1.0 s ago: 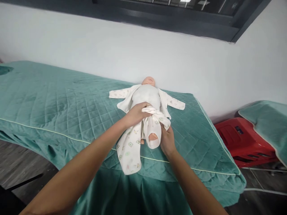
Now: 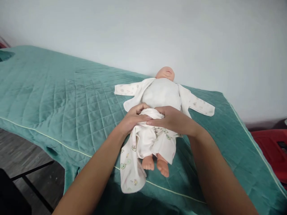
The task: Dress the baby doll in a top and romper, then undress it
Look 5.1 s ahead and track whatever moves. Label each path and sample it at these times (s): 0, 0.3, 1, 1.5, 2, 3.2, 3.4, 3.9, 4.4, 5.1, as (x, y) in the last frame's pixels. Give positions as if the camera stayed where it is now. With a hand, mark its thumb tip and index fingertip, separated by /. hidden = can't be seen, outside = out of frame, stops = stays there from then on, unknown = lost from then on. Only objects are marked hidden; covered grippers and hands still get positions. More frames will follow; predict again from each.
white patterned baby pants: (144, 140) (149, 141) (149, 140) (149, 139) (154, 140) (165, 171) (158, 168) (152, 158) (154, 156) (153, 158)
left hand: (153, 116)/(150, 113) (159, 130)/(160, 121) (154, 133)/(158, 114) (149, 120)/(149, 114) (155, 123)/(154, 116) (155, 183)/(148, 172) (138, 171)/(135, 166) (135, 147)/(134, 147) (135, 140)/(136, 141) (135, 150)/(136, 146)
right hand: (147, 122)/(152, 122) (162, 109)/(165, 109) (155, 116)/(151, 111) (150, 134)/(146, 125) (157, 128)/(151, 115) (160, 142)/(155, 143) (156, 145)/(153, 142) (150, 141)/(157, 139) (153, 137)/(151, 135) (153, 145)/(156, 139)

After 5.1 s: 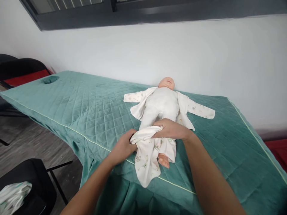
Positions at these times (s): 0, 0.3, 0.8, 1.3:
white patterned baby pants: (151, 149) (150, 144) (152, 133) (152, 137)
left hand: (138, 144)/(138, 140) (138, 128)/(138, 127) (141, 118)/(145, 114) (140, 133)/(140, 132)
right hand: (150, 137)/(154, 134) (152, 136)/(152, 133) (156, 122)/(153, 123) (151, 125)/(151, 124)

